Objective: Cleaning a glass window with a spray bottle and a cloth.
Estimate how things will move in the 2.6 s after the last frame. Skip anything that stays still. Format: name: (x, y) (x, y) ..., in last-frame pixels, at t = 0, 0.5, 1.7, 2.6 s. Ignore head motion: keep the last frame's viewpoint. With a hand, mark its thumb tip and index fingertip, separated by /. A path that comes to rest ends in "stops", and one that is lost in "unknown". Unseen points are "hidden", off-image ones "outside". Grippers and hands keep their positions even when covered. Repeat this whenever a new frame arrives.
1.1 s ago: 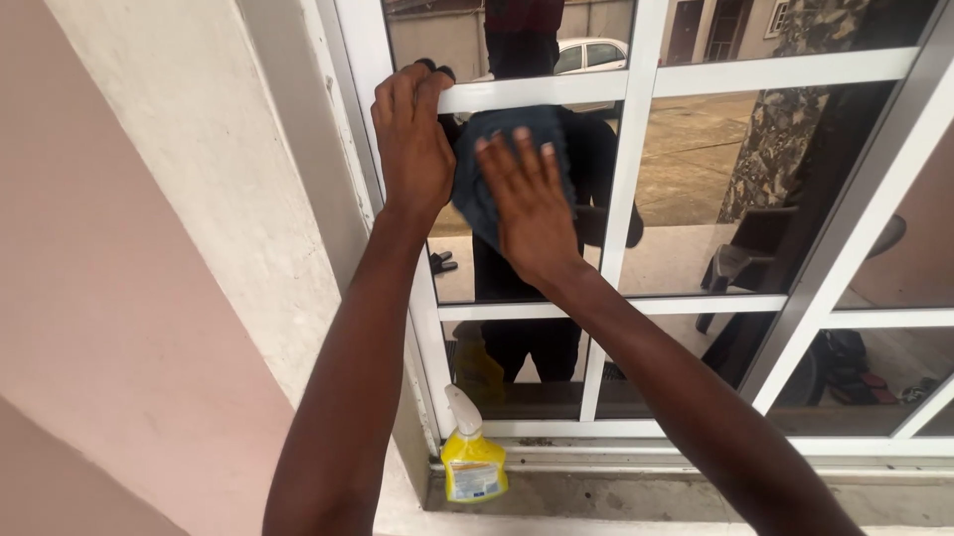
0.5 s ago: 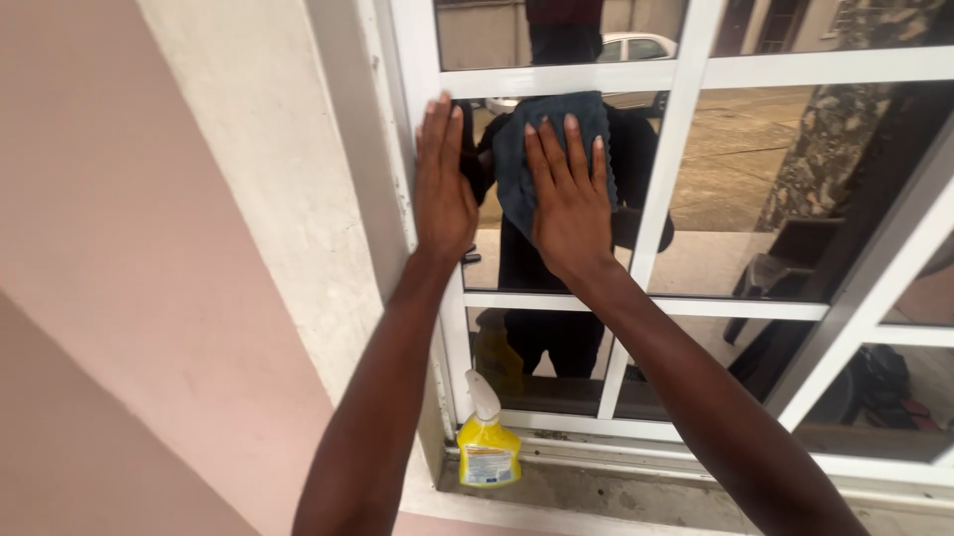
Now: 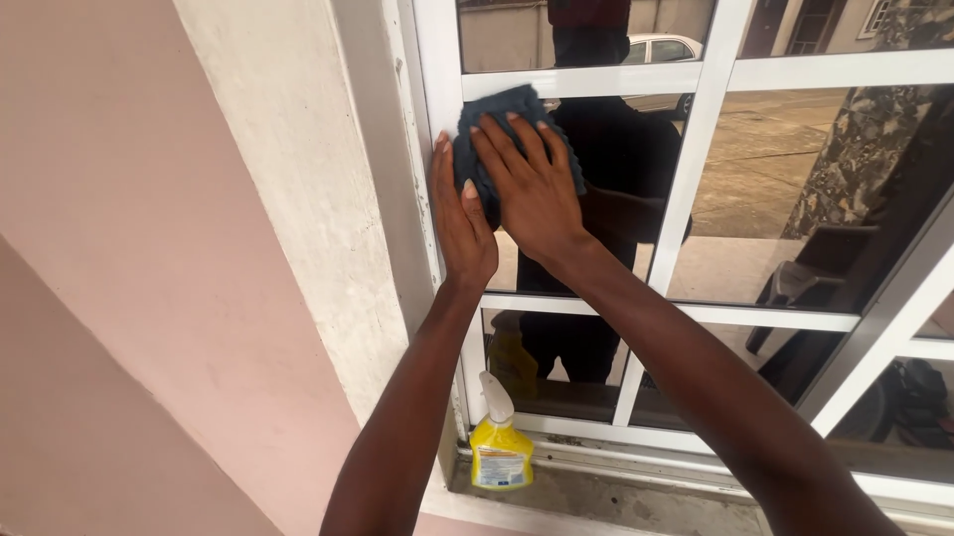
dark blue cleaning cloth: (514, 149) (515, 189) (519, 232) (523, 215)
left hand: (467, 185)/(448, 142) (475, 202)/(447, 161) (490, 240)/(461, 197) (509, 246)/(486, 211)
right hand: (494, 184)/(477, 131) (513, 221)/(487, 196) (527, 260)/(496, 238) (519, 237)/(501, 193)

